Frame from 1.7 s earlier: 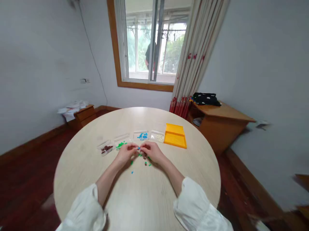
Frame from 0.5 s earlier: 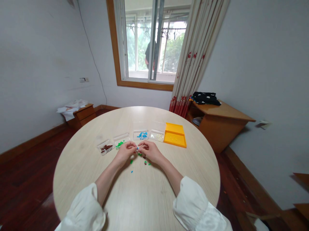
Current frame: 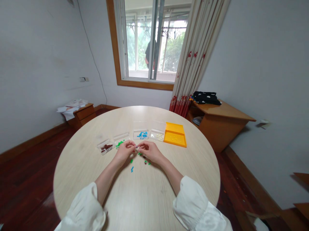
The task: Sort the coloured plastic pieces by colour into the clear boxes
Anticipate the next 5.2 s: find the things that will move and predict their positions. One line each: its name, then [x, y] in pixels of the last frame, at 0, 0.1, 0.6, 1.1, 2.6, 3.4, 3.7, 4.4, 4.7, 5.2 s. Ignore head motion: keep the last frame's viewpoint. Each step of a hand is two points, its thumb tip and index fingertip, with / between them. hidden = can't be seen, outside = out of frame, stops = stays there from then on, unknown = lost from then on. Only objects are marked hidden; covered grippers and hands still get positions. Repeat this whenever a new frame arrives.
small blue plastic piece: [133, 168] [133, 168] [132, 169] [140, 144] [137, 147] hidden hidden [137, 148] [143, 136] [143, 127]
right hand: [137, 150]/[137, 148] [137, 150]/[137, 150] [132, 169]/[131, 171] [141, 144]/[139, 145] [137, 149]/[135, 148] [138, 155]/[136, 153] [139, 156]/[138, 158] [137, 148]/[134, 148] [142, 137]/[141, 136] [143, 127]/[142, 126]

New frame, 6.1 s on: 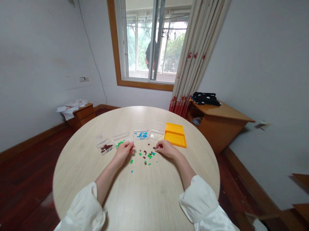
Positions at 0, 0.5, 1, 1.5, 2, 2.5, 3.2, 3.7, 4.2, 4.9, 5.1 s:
small blue plastic piece: [154, 148] [148, 145] [139, 148] [139, 147] [138, 148] [140, 147] [142, 144] [144, 143] [139, 147] [146, 130] hidden
left hand: [135, 140]/[134, 147] [138, 144]/[138, 148] [141, 147]/[140, 149] [141, 148]/[138, 146] [140, 148]/[137, 147] [142, 148]/[140, 149] [140, 145]/[138, 150] [138, 143]/[135, 149] [141, 148]/[139, 149] [138, 143]/[136, 146] [138, 143]/[136, 146]
right hand: [155, 150]/[156, 150] [148, 144]/[149, 146] [141, 149]/[138, 150] [140, 148]/[138, 148] [139, 149]/[137, 148] [141, 146]/[139, 149] [142, 146]/[141, 145] [144, 144]/[144, 143] [139, 149]/[140, 148] [146, 132]/[144, 130] [151, 136]/[149, 135]

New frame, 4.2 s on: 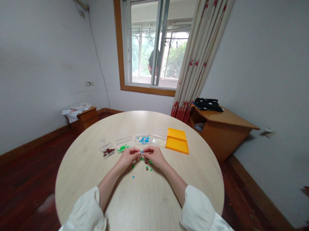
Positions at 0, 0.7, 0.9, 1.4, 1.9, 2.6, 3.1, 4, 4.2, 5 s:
small blue plastic piece: [142, 152] [148, 135] hidden hidden hidden hidden hidden hidden hidden hidden
small blue plastic piece: [155, 159] [155, 159] [155, 159] [155, 159] [154, 159] [147, 153] [142, 156] stops
right hand: [141, 154]/[142, 153] [148, 137]/[147, 134] [153, 141]/[151, 140] [156, 158]/[153, 159] [156, 160]/[154, 161] [147, 154]/[148, 155] [145, 156]/[142, 156] stops

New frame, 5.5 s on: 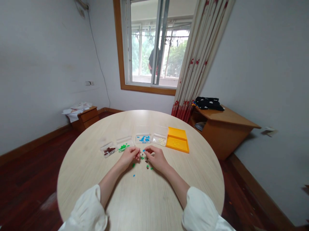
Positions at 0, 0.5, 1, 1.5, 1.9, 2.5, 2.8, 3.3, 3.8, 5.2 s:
small blue plastic piece: [144, 151] [145, 129] hidden hidden hidden hidden hidden hidden hidden hidden
small brown plastic piece: hidden hidden hidden [146, 156] [145, 157] [143, 155] [144, 154] [133, 146] [110, 144] [113, 143]
left hand: [142, 148]/[140, 154] [134, 142]/[132, 149] [133, 141]/[132, 149] [136, 144]/[136, 147] [140, 150]/[140, 149] [143, 152]/[142, 151] [146, 154]/[145, 154] [134, 143]/[132, 148] [106, 141]/[109, 146] [115, 143]/[112, 146]
right hand: [145, 152]/[143, 152] [146, 130]/[144, 129] [148, 138]/[146, 139] [148, 157]/[146, 158] [147, 158]/[145, 159] [145, 155]/[144, 157] [145, 152]/[143, 154] [146, 151]/[144, 148] [146, 151]/[144, 148] [143, 156]/[140, 157]

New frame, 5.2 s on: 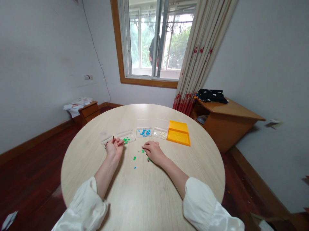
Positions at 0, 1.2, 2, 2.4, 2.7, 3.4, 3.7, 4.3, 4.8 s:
small brown plastic piece: hidden hidden [147, 154] [145, 145] stops
left hand: [116, 137]/[113, 139] [145, 144]/[143, 149] [116, 139]/[112, 141] [123, 132]/[123, 138] [146, 146]/[144, 151] [145, 144]/[144, 151] stops
right hand: [144, 149]/[141, 150] [144, 146]/[142, 146] [148, 155]/[146, 157] [147, 146]/[144, 146] [144, 146]/[142, 147] [145, 145]/[142, 145] [144, 145]/[142, 145] [146, 143]/[143, 143] [146, 143]/[142, 142]

